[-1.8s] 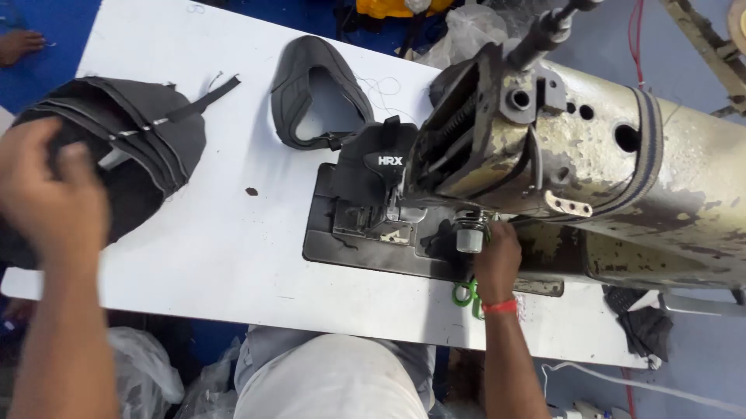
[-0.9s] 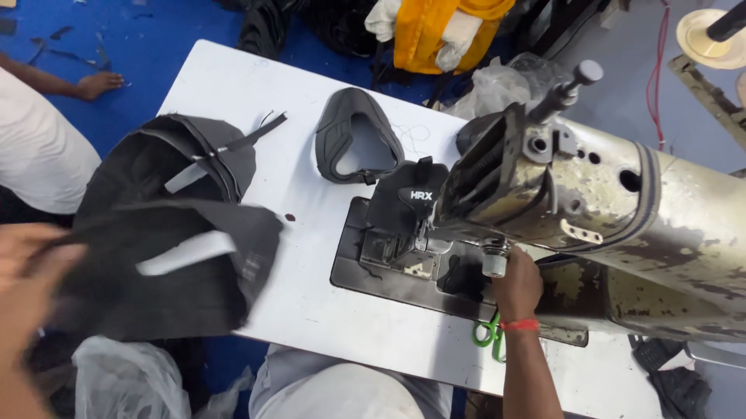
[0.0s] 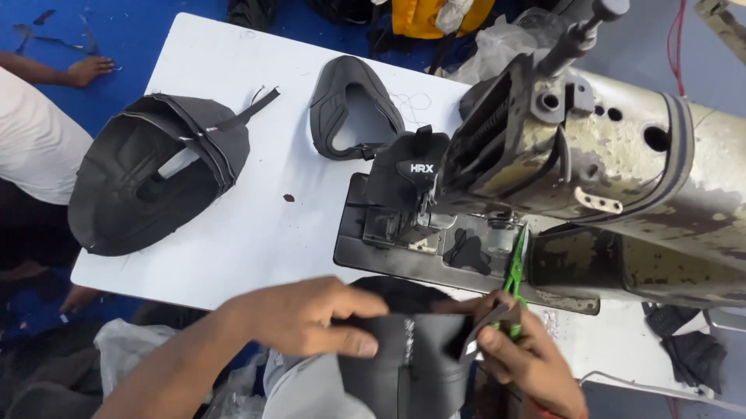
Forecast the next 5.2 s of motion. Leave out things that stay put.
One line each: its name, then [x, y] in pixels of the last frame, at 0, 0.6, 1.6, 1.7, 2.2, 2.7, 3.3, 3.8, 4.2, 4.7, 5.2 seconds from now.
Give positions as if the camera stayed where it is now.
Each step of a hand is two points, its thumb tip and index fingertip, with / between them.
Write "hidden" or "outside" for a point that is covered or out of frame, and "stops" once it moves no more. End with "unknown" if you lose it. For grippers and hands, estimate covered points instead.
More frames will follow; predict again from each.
black shoe upper: [402, 343] [423, 311] [423, 318] [420, 318] [421, 310] [421, 308] [420, 307] [417, 315] [417, 313] [420, 273] [417, 261]
black HRX logo patch: [476, 338] [466, 358] [428, 333] [423, 328] [426, 317] [424, 312] [422, 310] [417, 321] [418, 319] [420, 278] [416, 260]
green-handled thread snips: [511, 322] [540, 367] [492, 327] [507, 312] [487, 287] [486, 283] [483, 284] [483, 300] [481, 296] [486, 254] [480, 237]
left hand: [372, 347]/[379, 332] [425, 312]/[421, 285] [426, 306]/[424, 295] [424, 303]/[422, 292] [429, 290]/[419, 284] [426, 287]/[415, 279] [424, 292]/[408, 283] [419, 300]/[408, 291] [420, 294]/[409, 292] [420, 253]/[415, 257] [416, 237]/[412, 243]
right hand: [484, 326]/[482, 328] [503, 343]/[504, 335] [451, 324]/[456, 326] [461, 312]/[470, 305] [431, 309]/[457, 281] [434, 307]/[458, 276] [429, 305]/[461, 273] [437, 324]/[466, 284] [435, 321]/[467, 281] [443, 283]/[468, 246] [435, 262]/[451, 219]

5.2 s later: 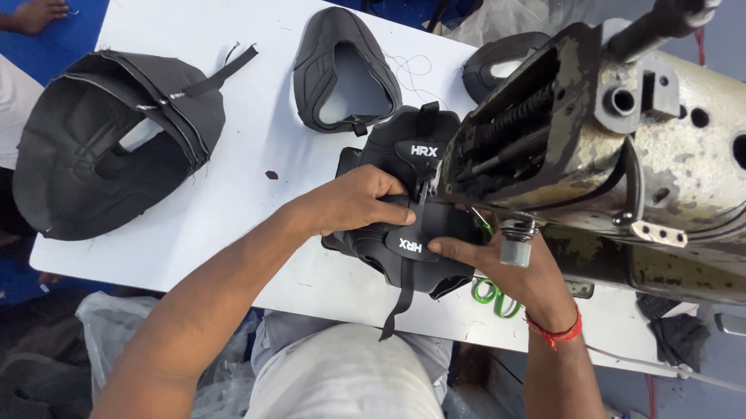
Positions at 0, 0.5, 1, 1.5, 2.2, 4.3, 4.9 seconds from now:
black shoe upper: [410, 244] [415, 235] [425, 217] [408, 224] [410, 229] [412, 207] [403, 219]
black HRX logo patch: [410, 246] [417, 226] [417, 196] [410, 194] [412, 177] [404, 180] [405, 187]
green-handled thread snips: [483, 223] [494, 213] [485, 204] [482, 208] [472, 220] hidden hidden
left hand: [411, 220]/[406, 225] [408, 210]/[417, 201] [417, 172]/[414, 162] [421, 208]/[412, 167] [413, 195]/[424, 153] [418, 210]/[423, 184] [420, 215]/[422, 188]
right hand: [431, 250]/[450, 201] [441, 233]/[457, 204] [438, 211]/[452, 195] [446, 222]/[449, 197] [446, 213]/[470, 205] unknown

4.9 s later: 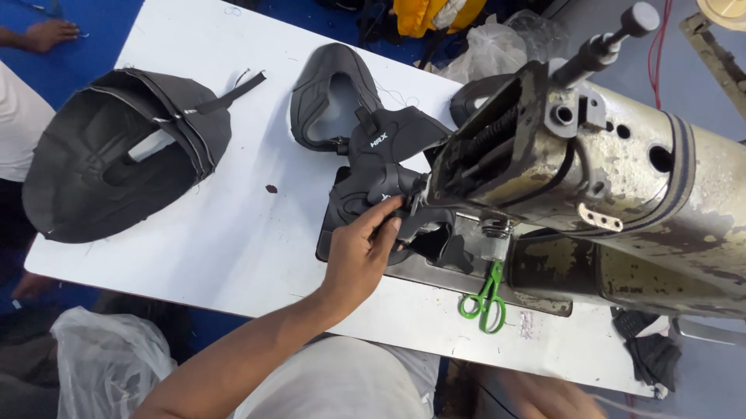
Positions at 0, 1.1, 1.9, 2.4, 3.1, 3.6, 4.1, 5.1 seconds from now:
black shoe upper: [394, 136] [394, 136] [346, 154] [350, 148] [337, 34] stops
black shoe upper: [379, 209] [378, 179] [347, 232] [347, 232] [385, 233] [376, 236] [375, 237] [380, 242]
black HRX logo patch: [386, 196] [383, 185] [388, 213] [390, 214] [393, 216] [389, 217] [392, 216] [397, 217]
green-handled thread snips: hidden [441, 235] [444, 273] hidden hidden [461, 239] [461, 234] [452, 234]
left hand: [399, 223]/[402, 198] [398, 221]/[396, 189] [335, 172]/[317, 160] [338, 181]/[319, 180] [364, 222]/[372, 169] [381, 218]/[371, 194] [380, 220]/[370, 195] [396, 226]/[385, 198]
right hand: [490, 360]/[488, 339] [448, 244]/[445, 204] [417, 267]/[445, 249] [349, 194]/[382, 197] [466, 242]/[460, 230] [451, 236]/[437, 218] [435, 228]/[419, 222] [424, 226]/[437, 234]

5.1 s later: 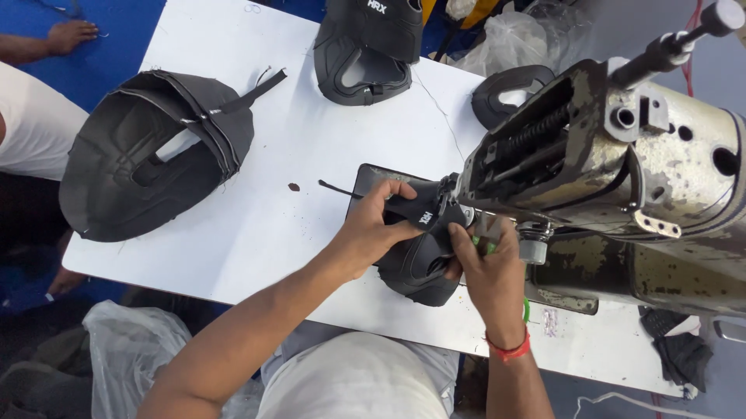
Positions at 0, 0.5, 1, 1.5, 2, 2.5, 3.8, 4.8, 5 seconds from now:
black shoe upper: [417, 247] [417, 247] [417, 247] [418, 246] [421, 244] [423, 244] [420, 239] [440, 212] [444, 208]
black HRX logo patch: [425, 218] [424, 217] [425, 217] [424, 219] [424, 218] [424, 218] [425, 220] [431, 209] [432, 203]
green-handled thread snips: [484, 236] [483, 237] [482, 237] [488, 272] [497, 242] [495, 242] [492, 237] [495, 219] [496, 217]
left hand: [426, 227]/[413, 197] [418, 222]/[414, 196] [423, 223]/[414, 198] [426, 224]/[410, 197] [427, 224]/[410, 196] [430, 223]/[411, 198] [410, 210]/[417, 197] [428, 201]/[419, 199] [427, 196]/[419, 194]
right hand: [455, 228]/[467, 236] [446, 234]/[446, 231] [447, 234]/[441, 232] [485, 235]/[473, 224] [463, 234]/[459, 228] [459, 236]/[458, 229] [451, 232]/[463, 214] [464, 210]/[459, 216] [467, 205]/[461, 205]

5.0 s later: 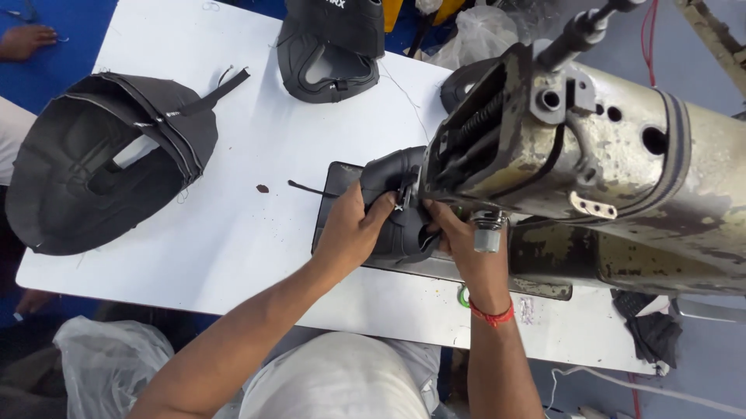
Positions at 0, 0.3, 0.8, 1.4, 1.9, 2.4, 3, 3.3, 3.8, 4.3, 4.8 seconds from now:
black shoe upper: [399, 207] [395, 205] [395, 210] [394, 184] [390, 183] [387, 187] [381, 211] [384, 211] [385, 210] [394, 203] [391, 199]
black HRX logo patch: [400, 203] [400, 200] [401, 205] [403, 173] [397, 174] [390, 176] [384, 204] [390, 189] [390, 201] [392, 208] [405, 182]
green-handled thread snips: [463, 213] [466, 223] [455, 236] [442, 252] [461, 237] hidden hidden hidden hidden hidden hidden
left hand: [394, 196]/[388, 193] [396, 211]/[404, 191] [397, 225]/[397, 178] [403, 197]/[391, 154] [400, 199]/[381, 161] [367, 186]/[358, 215] [377, 180]/[375, 146] [390, 201]/[374, 166] [385, 218]/[394, 184] [396, 221]/[395, 185] [401, 192]/[412, 164]
right hand: [434, 202]/[429, 203] [432, 213]/[436, 213] [399, 275]/[409, 243] [419, 232]/[425, 203] [427, 226]/[431, 200] [431, 236]/[435, 211] [433, 244]/[417, 214] [436, 241]/[420, 212] [437, 237]/[421, 209] [451, 228]/[431, 199] [452, 239]/[436, 203]

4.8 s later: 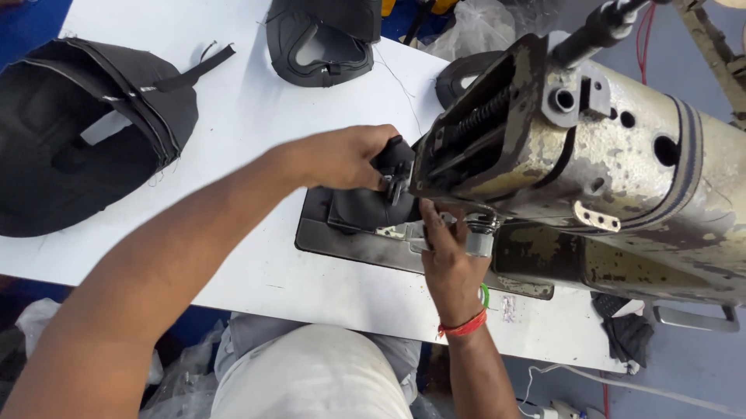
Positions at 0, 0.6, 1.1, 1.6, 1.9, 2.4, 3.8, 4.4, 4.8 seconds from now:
black shoe upper: [375, 192] [375, 169] [380, 155] stops
black shoe upper: hidden hidden [70, 161] [69, 164] [56, 186] [274, 235] [412, 312] [409, 307] [403, 311]
black HRX logo patch: [390, 175] [406, 154] [400, 150] stops
black HRX logo patch: hidden hidden hidden [441, 237] [444, 253] [423, 276] [405, 327] [402, 323] [402, 317]
green-handled thread snips: hidden hidden hidden [459, 248] [473, 269] [461, 287] [465, 346] [466, 330] [494, 320]
left hand: [386, 185]/[399, 156] [398, 163]/[416, 139] [313, 141]/[311, 94] [37, 182]/outside outside [279, 281]/[263, 229] [402, 301]/[399, 285] [408, 306]/[397, 291] [405, 294]/[395, 279]
right hand: [436, 235]/[421, 198] [411, 278]/[398, 254] [442, 239]/[453, 242] [442, 246]/[454, 242] [453, 265]/[454, 251] [432, 282]/[443, 265] [423, 332]/[431, 319] [421, 321]/[430, 321] [446, 308]/[462, 283]

